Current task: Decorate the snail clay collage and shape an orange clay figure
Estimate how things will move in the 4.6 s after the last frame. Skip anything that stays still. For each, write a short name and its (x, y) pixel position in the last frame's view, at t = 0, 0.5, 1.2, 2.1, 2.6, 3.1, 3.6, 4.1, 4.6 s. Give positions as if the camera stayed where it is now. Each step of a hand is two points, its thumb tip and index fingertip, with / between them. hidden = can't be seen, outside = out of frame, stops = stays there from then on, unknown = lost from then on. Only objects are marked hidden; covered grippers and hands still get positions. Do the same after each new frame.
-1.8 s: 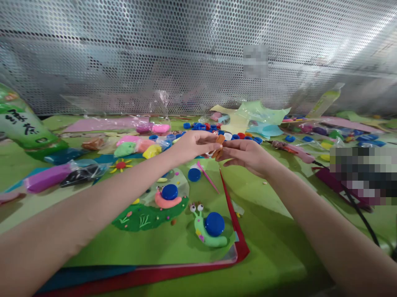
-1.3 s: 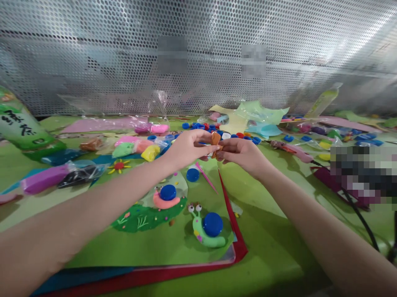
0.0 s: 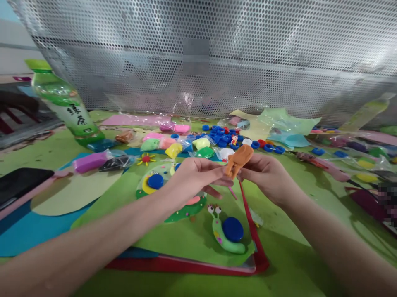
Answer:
orange clay figure: (239, 161) (236, 163) (241, 167) (233, 167) (229, 179) (231, 170) (233, 164) (230, 180) (234, 180)
left hand: (232, 170)/(233, 172) (228, 173)/(232, 176) (227, 172)/(233, 170) (224, 164)/(225, 166) (220, 170)/(224, 168) (220, 172)/(223, 166) (217, 171)/(221, 164) (217, 171)/(221, 161) (226, 182)/(231, 176)
right hand: (231, 172)/(228, 168) (231, 172)/(229, 170) (235, 173)/(232, 172) (235, 171)/(233, 177) (240, 170)/(230, 163) (225, 185)/(222, 165) (229, 178)/(225, 159) (231, 192)/(215, 170) (236, 188)/(226, 161)

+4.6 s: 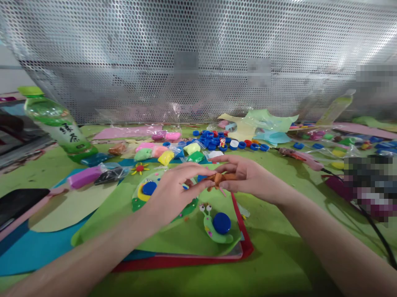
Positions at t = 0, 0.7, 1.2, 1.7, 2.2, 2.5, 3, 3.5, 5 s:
orange clay figure: (218, 179) (218, 170) (221, 172) (219, 179) (222, 179) (222, 180) (223, 177) (221, 180) (219, 194)
left hand: (211, 182)/(216, 177) (207, 171)/(212, 168) (209, 181)/(213, 181) (205, 184)/(213, 179) (205, 182)/(213, 179) (207, 185)/(214, 186) (211, 187)/(210, 186) (207, 184)/(208, 180) (212, 190)/(207, 191)
right hand: (219, 186)/(211, 163) (221, 175)/(218, 177) (224, 176)/(216, 175) (220, 181)/(214, 182) (217, 177)/(220, 186) (217, 177)/(218, 186) (218, 173)/(218, 182) (215, 175)/(217, 186) (215, 177)/(218, 188)

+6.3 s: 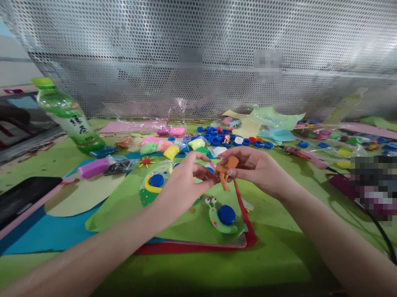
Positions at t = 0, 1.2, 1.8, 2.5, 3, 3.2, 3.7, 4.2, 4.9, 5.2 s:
orange clay figure: (226, 171) (225, 167) (229, 169) (231, 168) (231, 167) (233, 162) (233, 166) (220, 169) (222, 168) (223, 165)
left hand: (217, 179)/(211, 166) (221, 182)/(222, 185) (230, 186)/(222, 186) (224, 178)/(222, 184) (209, 159)/(210, 167) (196, 142)/(202, 150) (215, 166)/(199, 167) (217, 179)/(199, 171) (214, 175)/(201, 171) (212, 173)/(199, 169)
right hand: (226, 174)/(223, 159) (226, 175)/(222, 155) (224, 176)/(222, 152) (228, 177)/(222, 158) (229, 173)/(221, 164) (231, 168)/(225, 157) (235, 166)/(228, 158) (225, 177)/(219, 157) (225, 176)/(221, 151) (227, 174)/(222, 151)

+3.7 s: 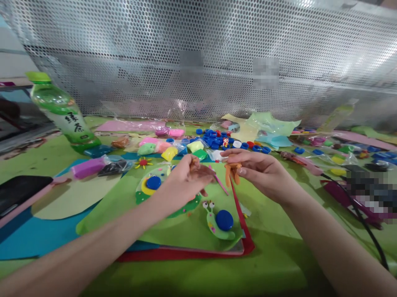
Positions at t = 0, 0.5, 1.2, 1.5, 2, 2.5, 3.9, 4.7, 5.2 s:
orange clay figure: (233, 172) (220, 174) (221, 172) (223, 170) (225, 167) (225, 167) (227, 169) (224, 177) (227, 175)
left hand: (214, 171)/(198, 171) (216, 183)/(199, 175) (213, 180)/(200, 175) (212, 177)/(198, 173) (212, 179)/(200, 176) (212, 182)/(201, 178) (208, 175)/(208, 180) (208, 184)/(205, 193) (201, 169)/(201, 178)
right hand: (235, 171)/(228, 163) (224, 182)/(219, 162) (224, 181)/(221, 155) (226, 179)/(222, 155) (226, 178)/(223, 153) (226, 179)/(223, 154) (227, 176)/(221, 160) (217, 182)/(216, 180) (220, 177)/(220, 175)

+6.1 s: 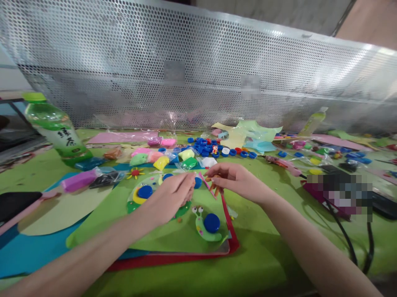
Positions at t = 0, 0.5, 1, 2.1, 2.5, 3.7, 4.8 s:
orange clay figure: (216, 183) (214, 185) (211, 189) (214, 197) (210, 190) (214, 184) (213, 193)
left hand: (198, 173)/(187, 192) (199, 182)/(190, 195) (194, 177)/(191, 192) (207, 196)/(193, 196) (200, 185)/(194, 191) (210, 200)/(195, 204) (214, 215)/(197, 213)
right hand: (210, 180)/(207, 178) (210, 181)/(207, 178) (207, 186)/(203, 183) (206, 192)/(203, 194) (217, 205)/(204, 180) (219, 187)/(208, 171) (217, 194)/(206, 185)

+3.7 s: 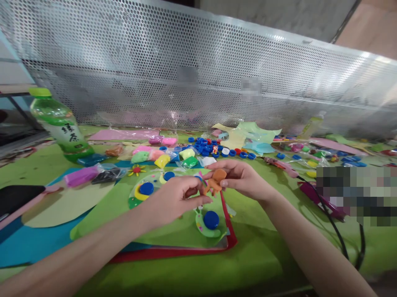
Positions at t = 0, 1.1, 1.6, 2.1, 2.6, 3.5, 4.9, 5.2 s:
orange clay figure: (214, 181) (213, 191) (213, 192) (212, 194) (209, 189) (205, 190) (203, 192) hidden
left hand: (210, 197)/(195, 201) (213, 211)/(197, 210) (204, 199)/(200, 200) (195, 186)/(202, 178) (206, 183)/(200, 165) (206, 179)/(198, 164) (200, 175)/(203, 184) (215, 199)/(219, 189)
right hand: (220, 184)/(209, 169) (217, 192)/(206, 182) (214, 186)/(206, 179) (212, 186)/(206, 184) (204, 192)/(197, 185) (210, 182)/(206, 183) (261, 200)/(248, 186) (255, 180)/(244, 167)

